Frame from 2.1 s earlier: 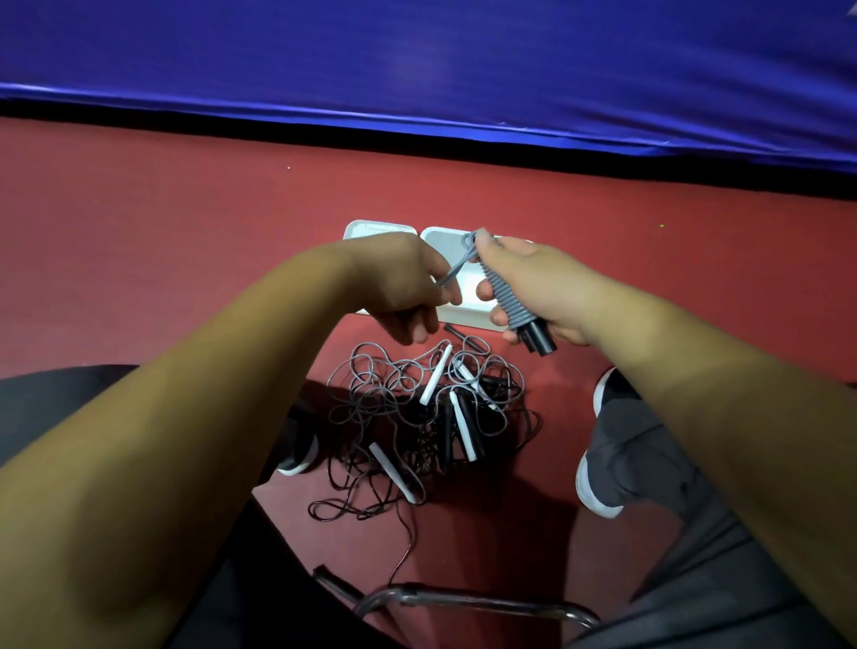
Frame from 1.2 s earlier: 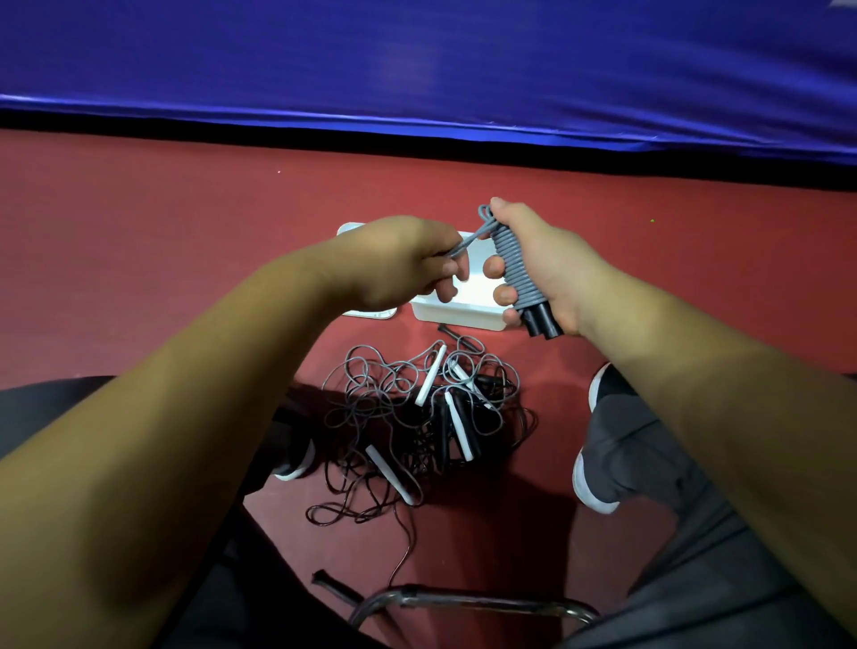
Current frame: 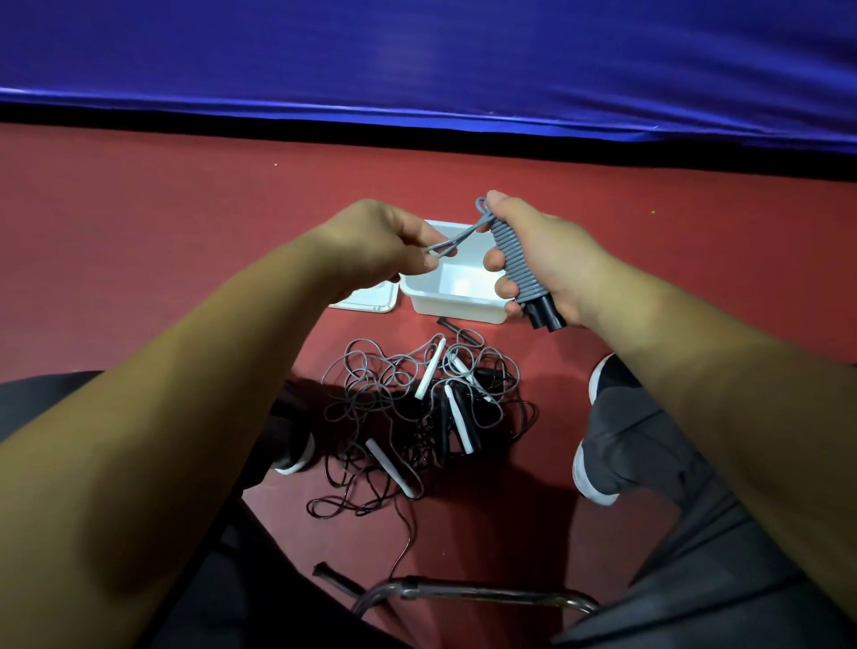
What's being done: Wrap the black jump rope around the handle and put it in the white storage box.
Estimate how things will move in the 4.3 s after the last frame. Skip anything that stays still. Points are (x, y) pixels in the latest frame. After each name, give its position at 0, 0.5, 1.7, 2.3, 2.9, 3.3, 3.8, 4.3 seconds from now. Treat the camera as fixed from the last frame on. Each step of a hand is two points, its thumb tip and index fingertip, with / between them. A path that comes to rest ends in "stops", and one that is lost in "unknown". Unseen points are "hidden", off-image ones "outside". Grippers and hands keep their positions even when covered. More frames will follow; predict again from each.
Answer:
black-handled jump rope with gray cord: (520, 266) (519, 263) (517, 281) (509, 278) (513, 265) (534, 258) (535, 257) (523, 307)
left hand: (430, 267)/(444, 258) (429, 222)/(428, 248) (450, 264)/(445, 257) (404, 185)/(422, 195) (431, 173)/(442, 196) (459, 162)/(435, 209) (450, 256)/(448, 228) (436, 261)/(455, 271)
right hand: (486, 196)/(481, 231) (487, 196)/(479, 235) (478, 221)/(465, 278) (479, 212)/(475, 257) (503, 202)/(487, 242) (519, 193)/(505, 232) (519, 194)/(504, 233) (465, 262)/(457, 325)

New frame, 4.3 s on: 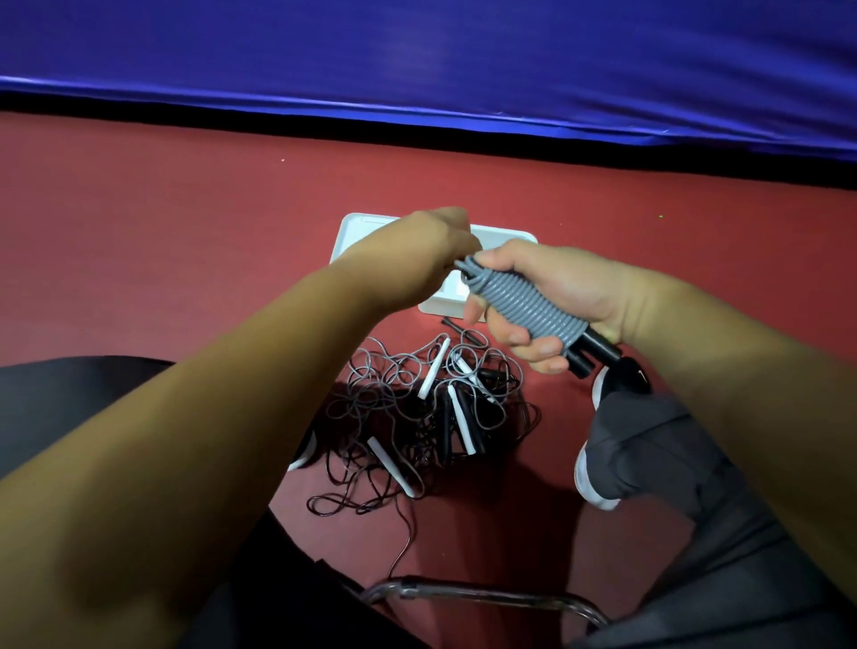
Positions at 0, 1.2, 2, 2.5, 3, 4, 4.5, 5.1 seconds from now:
black-handled jump rope with gray cord: (533, 309) (520, 293) (530, 300) (530, 300) (531, 307) (530, 307) (530, 314) (532, 307)
left hand: (446, 261)/(465, 272) (482, 240)/(481, 238) (497, 241)/(476, 246) (504, 242)/(501, 241) (495, 251)/(481, 255) (493, 256)/(483, 258) (495, 270)/(485, 256) (493, 252)/(489, 241)
right hand: (476, 262)/(466, 325) (491, 217)/(471, 270) (498, 218)/(485, 282) (503, 214)/(475, 276) (499, 225)/(488, 289) (508, 229)/(479, 282) (498, 246)/(488, 288) (506, 241)/(493, 278)

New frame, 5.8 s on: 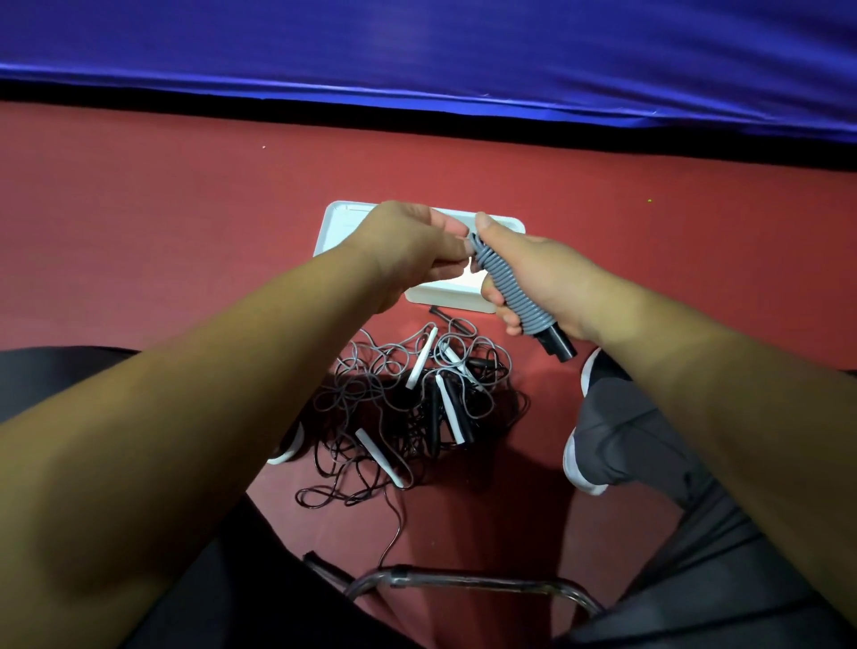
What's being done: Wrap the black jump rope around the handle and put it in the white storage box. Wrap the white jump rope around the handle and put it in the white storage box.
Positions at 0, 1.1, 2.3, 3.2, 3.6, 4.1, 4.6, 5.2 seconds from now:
black-handled jump rope with gray cord: (514, 294) (486, 298) (443, 239) (420, 258) stops
white-handled jump rope with gray cord: (422, 359) (422, 359) (422, 359) (422, 359) (422, 359) (426, 355) (463, 306) (564, 160)
left hand: (468, 253)/(463, 242) (423, 256)/(437, 267) (384, 220)/(395, 222) (379, 304)/(383, 309) (409, 341)/(404, 334) (414, 339)/(416, 343) (408, 324)/(406, 327) (370, 299)/(372, 307)
right hand: (477, 214)/(472, 268) (452, 303)/(487, 287) (440, 229)/(441, 239) (441, 247)/(433, 252) (445, 315)/(437, 325) (426, 338)/(426, 338) (444, 282)/(446, 281) (542, 125)/(545, 124)

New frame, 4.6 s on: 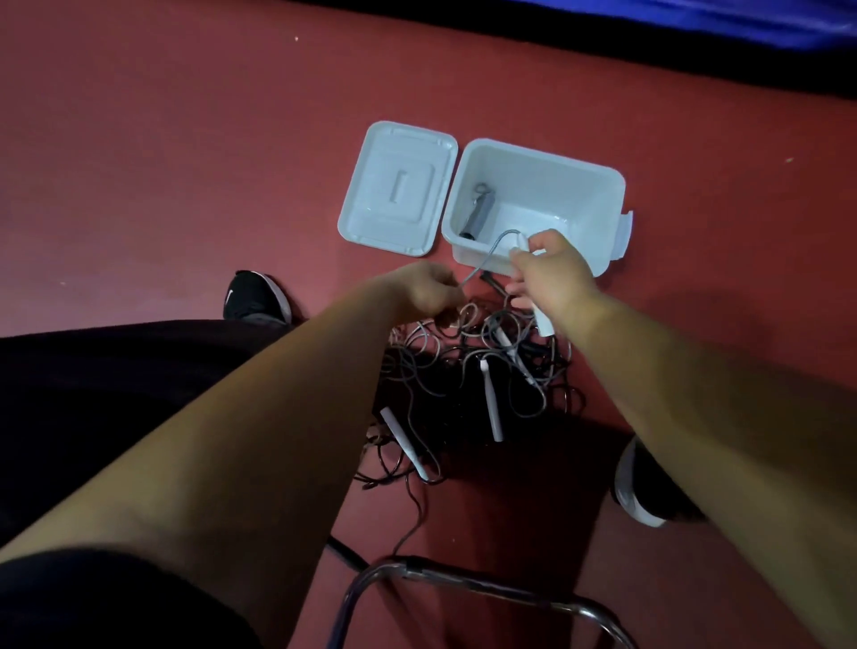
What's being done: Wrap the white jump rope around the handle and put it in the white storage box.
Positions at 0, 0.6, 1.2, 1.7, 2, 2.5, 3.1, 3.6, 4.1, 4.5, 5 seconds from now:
white-handled jump rope with gray cord: (534, 286) (841, 89) (796, 215) outside outside (732, 205) (842, 20) outside (701, 219) (733, 183) outside
left hand: (460, 302)/(457, 305) (426, 287)/(428, 298) unknown
right hand: (515, 252)/(518, 251) (827, 6)/(848, 3) (676, 70)/(621, 110) outside outside (643, 161)/(605, 167) outside outside (628, 175)/(612, 179) (650, 99)/(626, 144) (844, 47)/(816, 39)

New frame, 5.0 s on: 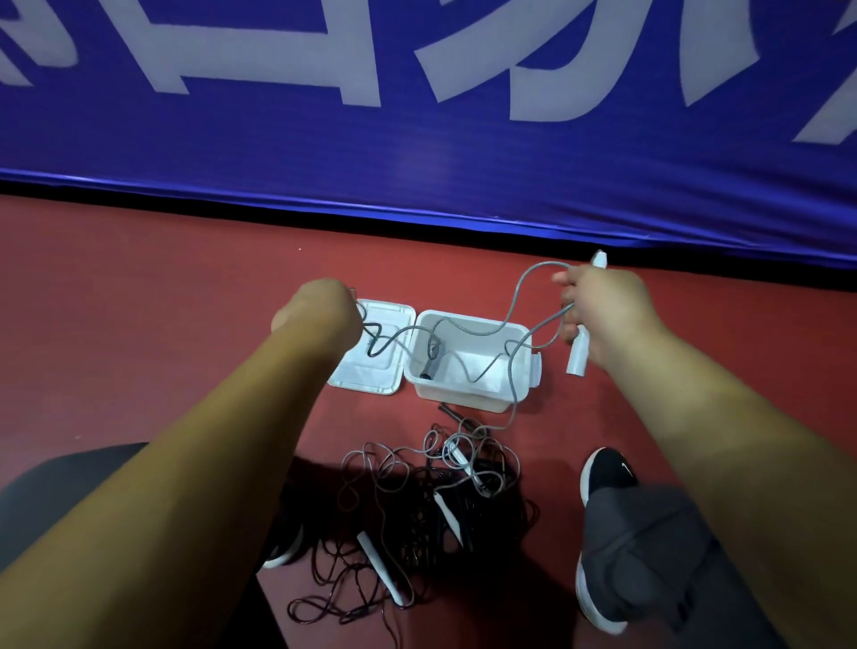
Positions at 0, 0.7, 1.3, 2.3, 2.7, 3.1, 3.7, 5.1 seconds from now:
white-handled jump rope with gray cord: (587, 314) (558, 300) (517, 356) (523, 395) (508, 376) (505, 373) (512, 379) (497, 285)
left hand: (330, 332)/(338, 327) (478, 364)/(484, 376) (411, 256)/(427, 261) (415, 251)/(429, 253) (387, 288)/(395, 297) (448, 325)/(452, 322) (458, 331)/(470, 309) (436, 261)/(445, 244)
right hand: (565, 284)/(551, 282) (546, 246)/(525, 253) (467, 326)/(460, 336) (501, 387)/(465, 394) (469, 337)/(454, 350) (461, 319)/(455, 349) (454, 373)/(466, 368) (453, 293)/(469, 297)

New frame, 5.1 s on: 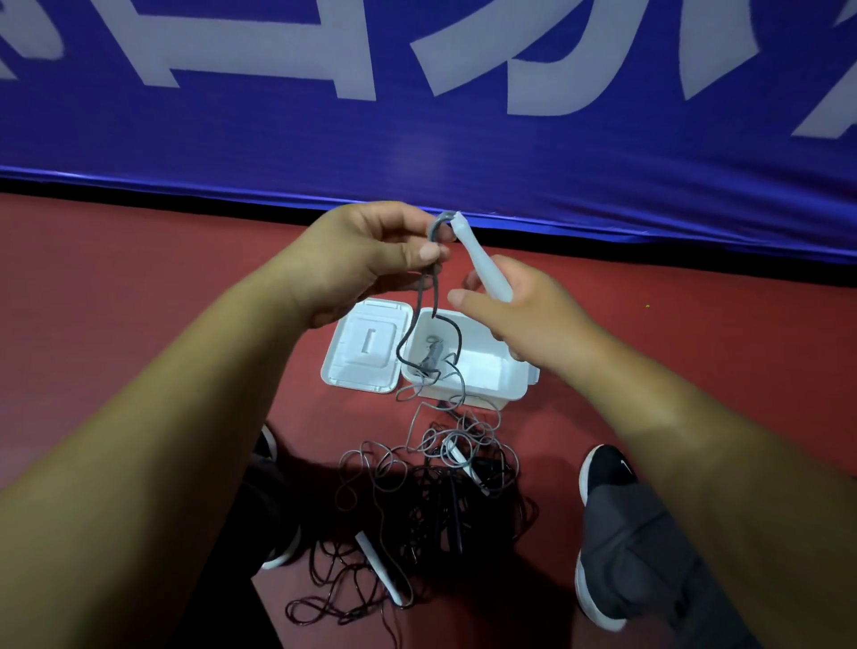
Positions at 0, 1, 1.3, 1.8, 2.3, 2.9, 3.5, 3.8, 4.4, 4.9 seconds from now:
white-handled jump rope with gray cord: (497, 282) (480, 280) (481, 281) (515, 230) (552, 221) (458, 323) (469, 353) (501, 307) (495, 266) (501, 271)
left hand: (435, 259)/(444, 241) (456, 242)/(455, 250) (447, 239)/(448, 249) (456, 331)/(493, 327) (444, 345)/(433, 353) (401, 279)/(418, 266) (447, 331)/(463, 314) (423, 335)/(442, 325) (456, 289)/(451, 307) (470, 279)/(458, 318)
right hand: (452, 291)/(469, 295) (439, 297)/(454, 312) (438, 299)/(458, 312) (472, 241)/(460, 263) (510, 224)/(491, 237) (451, 378)/(437, 370) (481, 402)/(478, 376) (494, 347)/(489, 321) (469, 297)/(478, 275) (479, 302)/(471, 281)

